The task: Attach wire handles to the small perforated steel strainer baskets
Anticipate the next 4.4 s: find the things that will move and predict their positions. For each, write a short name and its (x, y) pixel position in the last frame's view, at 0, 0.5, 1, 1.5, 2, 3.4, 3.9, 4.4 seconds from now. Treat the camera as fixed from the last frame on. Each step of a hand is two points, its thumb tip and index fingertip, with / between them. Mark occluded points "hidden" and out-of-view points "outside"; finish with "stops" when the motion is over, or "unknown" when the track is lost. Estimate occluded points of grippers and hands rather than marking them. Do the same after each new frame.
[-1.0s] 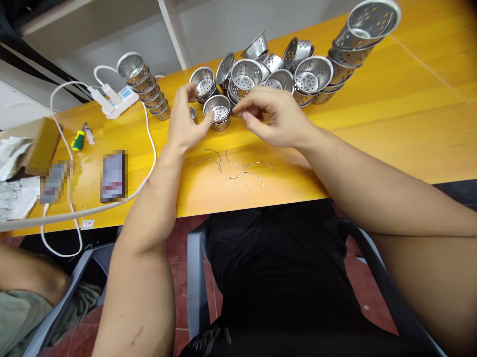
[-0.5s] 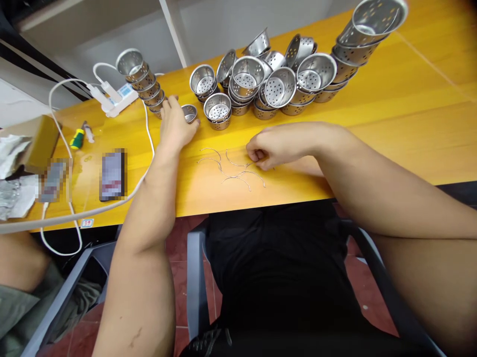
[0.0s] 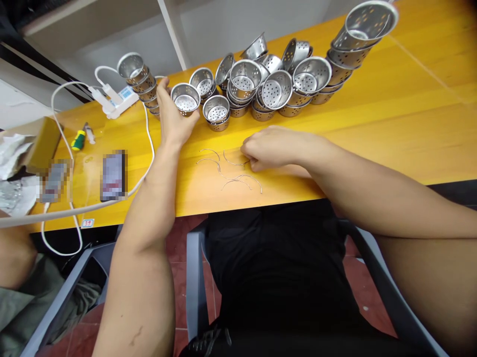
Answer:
perforated steel strainer basket: (186, 100) (200, 98) (197, 103) (201, 100) (203, 107) (218, 109) (229, 113) (230, 115)
thin curved wire handle: (247, 162) (236, 132) (239, 117) (242, 105) (244, 102) (248, 109) stops
left hand: (207, 105)/(174, 80) (219, 112)/(191, 82) (225, 109)/(196, 86) (224, 111)/(198, 77) (228, 114)/(204, 91) (231, 131)/(214, 92) (241, 142)/(227, 96) (241, 139)/(230, 97)
right hand: (252, 162)/(254, 159) (233, 142)/(231, 136) (231, 118)/(228, 121) (232, 106)/(235, 107) (234, 105)/(235, 106) (234, 106)/(241, 104) (231, 107)/(241, 107) (231, 106)/(241, 108)

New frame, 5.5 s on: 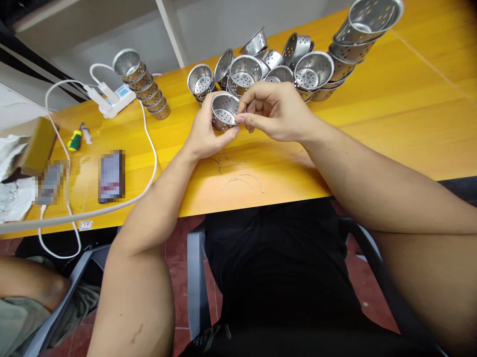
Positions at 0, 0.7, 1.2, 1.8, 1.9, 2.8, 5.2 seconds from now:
perforated steel strainer basket: (225, 112) (224, 108) (223, 106) (197, 90) (201, 91) (212, 100) (213, 103)
perforated steel strainer basket: (127, 64) (127, 64) (127, 64) (127, 64) (127, 64) (127, 64) (184, 70)
perforated steel strainer basket: (136, 76) (136, 76) (136, 76) (136, 76) (136, 76) (136, 76) (187, 95)
perforated steel strainer basket: (142, 85) (142, 85) (142, 85) (142, 85) (142, 85) (142, 85) (188, 106)
left hand: (236, 133)/(230, 98) (230, 136)/(223, 90) (230, 136)/(222, 89) (210, 107)/(185, 76) (214, 110)/(190, 79) (224, 116)/(200, 87) (232, 98)/(206, 55)
right hand: (233, 132)/(239, 119) (237, 129)/(228, 123) (234, 135)/(223, 120) (234, 116)/(233, 94) (234, 117)/(233, 97) (231, 121)/(230, 107) (232, 124)/(230, 75)

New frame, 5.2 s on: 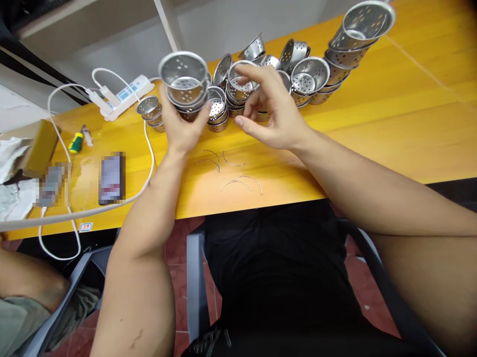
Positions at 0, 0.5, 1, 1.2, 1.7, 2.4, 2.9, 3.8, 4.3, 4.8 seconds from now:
perforated steel strainer basket: (184, 75) (237, 102) (250, 103) (247, 132) (245, 135) (248, 128) stops
perforated steel strainer basket: (186, 99) (222, 116) (185, 102) (174, 99) (184, 106) (175, 92) (173, 90) (168, 91) (171, 92) (173, 92)
perforated steel strainer basket: (188, 110) (214, 125) (186, 115) (178, 112) (186, 117) stops
left hand: (231, 102)/(205, 61) (240, 140)/(226, 99) unknown
right hand: (231, 127)/(228, 80) (229, 133)/(224, 112) (247, 126)/(247, 62) (245, 146)/(231, 121) (242, 150)/(235, 122) (242, 175)/(238, 165) (253, 160)/(250, 162) (241, 164)/(241, 162) (241, 165)/(239, 166) (249, 167)/(246, 166)

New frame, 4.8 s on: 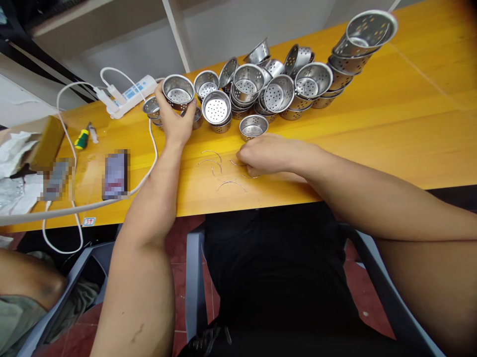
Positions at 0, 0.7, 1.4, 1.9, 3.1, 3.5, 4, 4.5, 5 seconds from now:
perforated steel strainer basket: (179, 92) (177, 92) (204, 97) (223, 109) (224, 113) (228, 113) (227, 113) (226, 112) (223, 111)
thin curved wire handle: (240, 162) (230, 144) (246, 101) (237, 95) (238, 113) (239, 116) (238, 117) (239, 106) (233, 112)
left hand: (197, 97)/(169, 81) (203, 94)/(160, 72) (228, 113)/(197, 75) (246, 131)/(219, 89) (244, 130)/(225, 95) (248, 133)/(231, 97) (241, 134)/(228, 96) (241, 130)/(223, 92) (238, 131)/(221, 90)
right hand: (252, 167)/(248, 167) (233, 148)/(229, 148) (236, 106)/(235, 103) (236, 103)/(235, 100) (230, 115)/(229, 109) (227, 117)/(238, 117) (232, 128)/(238, 113) (235, 121)/(232, 109) (234, 129)/(225, 117)

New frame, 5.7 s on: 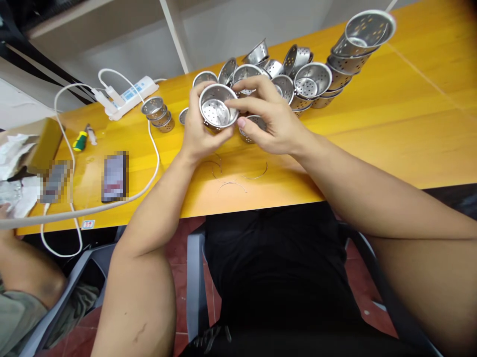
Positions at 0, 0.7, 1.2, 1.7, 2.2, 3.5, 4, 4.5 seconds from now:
perforated steel strainer basket: (218, 106) (204, 90) (174, 86) (182, 85) (212, 86) (278, 55) (286, 55) (283, 63)
left hand: (233, 129)/(212, 84) (213, 114)/(192, 82) (184, 99)/(159, 77) (192, 102)/(168, 81) (215, 110)/(194, 75) (208, 108)/(190, 80) (198, 102)/(184, 85) (202, 132)/(188, 103)
right hand: (236, 126)/(223, 110) (242, 107)/(241, 85) (250, 99)/(246, 86) (244, 103)/(242, 95) (238, 115)/(230, 80) (272, 75)/(273, 70) (270, 87)/(270, 83) (294, 65)/(285, 60)

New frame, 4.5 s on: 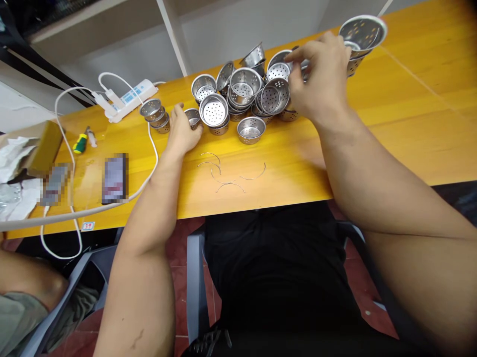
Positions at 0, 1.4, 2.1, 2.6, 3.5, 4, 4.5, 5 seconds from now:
perforated steel strainer basket: (192, 119) (173, 99) (195, 97) (217, 109) (233, 118) (229, 120) stops
thin curved wire handle: (261, 175) (241, 165) (245, 101) (249, 92) (246, 104) (248, 112) (243, 119) (242, 122)
left hand: (201, 133)/(188, 105) (191, 95)/(161, 81) (216, 120)/(184, 71) (234, 135)/(211, 86) (249, 145)/(229, 99) (239, 141)/(230, 101) (244, 143)/(233, 106) (242, 143)/(234, 107)
right hand: (290, 68)/(281, 63) (255, 167)/(258, 166) (234, 110)/(239, 105) (237, 100)/(242, 94) (233, 112)/(239, 104) (239, 125)/(235, 115) (231, 132)/(245, 119) (235, 136)/(245, 123)

